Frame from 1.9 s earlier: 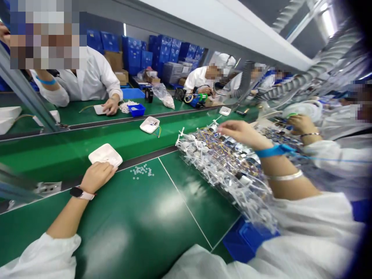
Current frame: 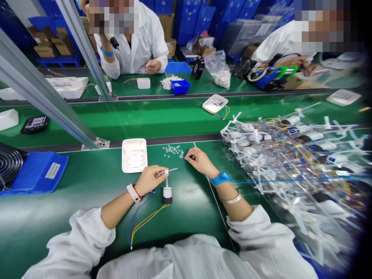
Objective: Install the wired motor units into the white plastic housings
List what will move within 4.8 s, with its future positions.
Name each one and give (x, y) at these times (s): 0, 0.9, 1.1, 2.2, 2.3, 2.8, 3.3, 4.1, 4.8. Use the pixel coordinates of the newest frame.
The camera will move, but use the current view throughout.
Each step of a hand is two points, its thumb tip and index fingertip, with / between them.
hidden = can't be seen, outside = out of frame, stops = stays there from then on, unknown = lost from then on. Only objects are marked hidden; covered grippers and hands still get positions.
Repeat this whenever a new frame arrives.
wired motor unit with tubes: (167, 191) (167, 193) (167, 194) (168, 197) (168, 197) (163, 186) (139, 194) (134, 181) (137, 215)
left hand: (168, 174)/(169, 171) (168, 175)/(171, 172) (169, 175)/(172, 172) (170, 178)/(173, 175) (170, 179)/(173, 175) (167, 180)/(166, 178) (138, 184)/(136, 186) (123, 189)/(124, 185) (128, 213)/(132, 210)
right hand: (188, 158)/(186, 160) (170, 172)/(169, 175) (168, 173)/(170, 175) (169, 175)/(170, 177) (169, 175)/(170, 178) (172, 178)/(158, 169) (141, 192)/(131, 185) (141, 189)/(141, 185) (155, 201)/(150, 204)

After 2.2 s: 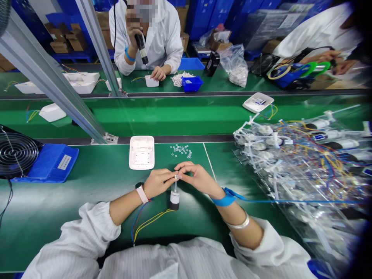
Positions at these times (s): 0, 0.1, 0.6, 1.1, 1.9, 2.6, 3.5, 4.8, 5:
wired motor unit with tubes: (174, 197) (175, 197) (171, 186) (147, 192) (141, 178) (144, 213) (140, 215) (142, 219) (153, 210)
left hand: (177, 178)/(180, 175) (177, 179)/(181, 175) (176, 181)/(175, 179) (147, 182)/(144, 184) (130, 185)/(131, 182) (135, 211)/(138, 207) (138, 196)/(139, 195) (138, 197)/(139, 195) (138, 193)/(138, 193)
right hand: (177, 175)/(178, 178) (177, 175)/(178, 178) (180, 179)/(166, 168) (148, 190)/(139, 182) (147, 187)/(148, 183) (162, 200)/(156, 203) (153, 181)/(154, 182) (144, 225)/(152, 223) (158, 217)/(161, 213)

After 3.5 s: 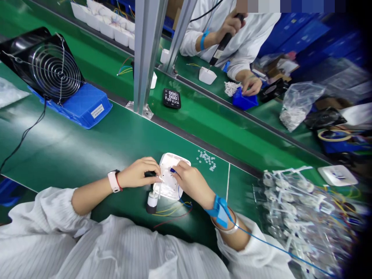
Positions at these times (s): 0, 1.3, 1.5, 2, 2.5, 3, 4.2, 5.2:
wired motor unit with tubes: (153, 197) (155, 202) (171, 201) (185, 167) (186, 163) stops
left hand: (163, 181)/(162, 180) (161, 181)/(161, 179) (163, 178)/(162, 178) (172, 167)/(171, 166) (176, 167)/(176, 165) (176, 168)/(176, 165) (174, 178)/(184, 152) (174, 178)/(183, 149)
right hand: (174, 173)/(173, 173) (152, 207)/(159, 209) (171, 208)/(174, 206) (188, 173)/(187, 163) (190, 167)/(191, 161) (189, 167)/(187, 166) (175, 171)/(173, 172) (182, 171)/(178, 168)

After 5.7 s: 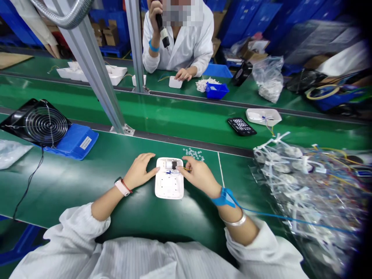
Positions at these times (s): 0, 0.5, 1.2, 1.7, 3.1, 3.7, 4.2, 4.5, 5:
white plastic housing: (170, 178) (164, 176) (159, 165) (147, 157) (209, 112) (240, 113) stops
wired motor unit with tubes: (171, 165) (169, 161) (161, 156) (146, 142) (212, 108) (241, 107) stops
wired motor unit with tubes: hidden hidden hidden hidden hidden (304, 160) (241, 174) (184, 201) (168, 194)
left hand: (159, 169)/(157, 156) (160, 169)/(160, 158) (153, 162)/(147, 146) (141, 153)/(133, 141) (159, 170)/(158, 155) (159, 172)/(160, 159) (191, 217)/(202, 212) (189, 209)/(192, 195) (162, 197)/(171, 196)
right hand: (179, 166)/(181, 161) (179, 167)/(177, 157) (169, 156)/(171, 151) (163, 170)/(164, 162) (210, 119)/(213, 120) (305, 156)/(309, 160) (245, 172)/(249, 184) (183, 188)/(187, 199) (208, 169)/(202, 168)

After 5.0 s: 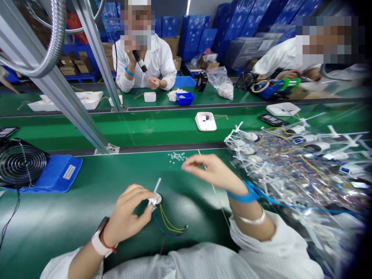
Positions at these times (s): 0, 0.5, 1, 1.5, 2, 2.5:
wired motor unit with tubes: (156, 199) (161, 193) (160, 189) (160, 190) (160, 191) (161, 194)
left hand: (151, 204)/(158, 200) (160, 178)/(162, 175) (161, 173)/(160, 172) (161, 173)/(160, 172) (161, 174)/(162, 173) (161, 175)/(163, 174)
right hand: (186, 167)/(182, 168) (186, 152)/(185, 154) (184, 150)/(184, 154) (161, 168)/(162, 172) (160, 172)/(162, 174) (159, 173)/(162, 175)

